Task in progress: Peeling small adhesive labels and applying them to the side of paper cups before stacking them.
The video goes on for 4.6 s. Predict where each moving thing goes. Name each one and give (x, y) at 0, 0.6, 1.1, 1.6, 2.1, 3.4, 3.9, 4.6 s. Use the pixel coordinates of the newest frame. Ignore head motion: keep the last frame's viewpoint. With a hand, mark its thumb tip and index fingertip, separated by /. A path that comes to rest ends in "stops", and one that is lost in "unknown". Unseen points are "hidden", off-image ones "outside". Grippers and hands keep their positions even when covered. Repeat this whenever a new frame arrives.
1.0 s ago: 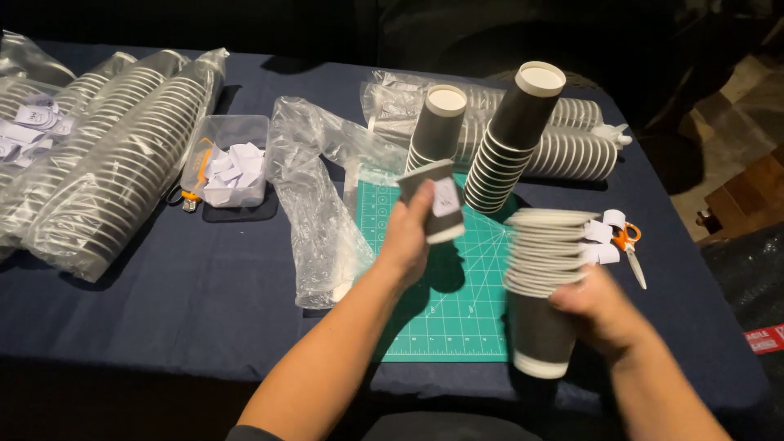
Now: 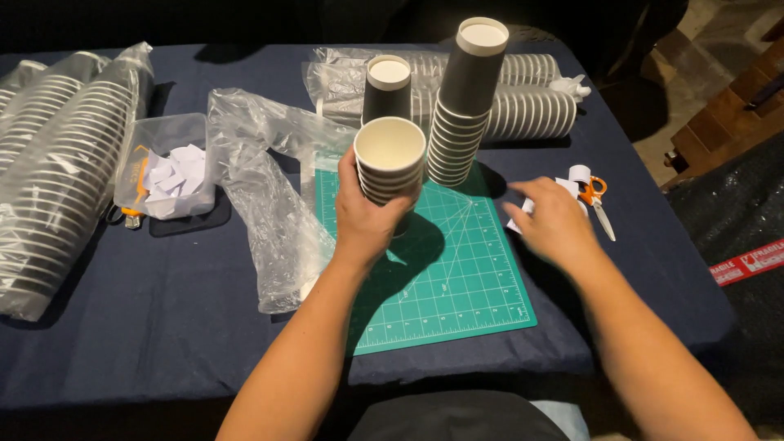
small white printed label: (519, 218) (486, 205) (459, 211) (465, 208) stops
left hand: (418, 195)/(359, 141) (453, 229)/(454, 228) (448, 222)/(455, 241) (454, 222)/(457, 220) stops
right hand: (510, 209)/(512, 187) (499, 205)/(498, 191) (454, 232)/(453, 214) (456, 227)/(456, 217) stops

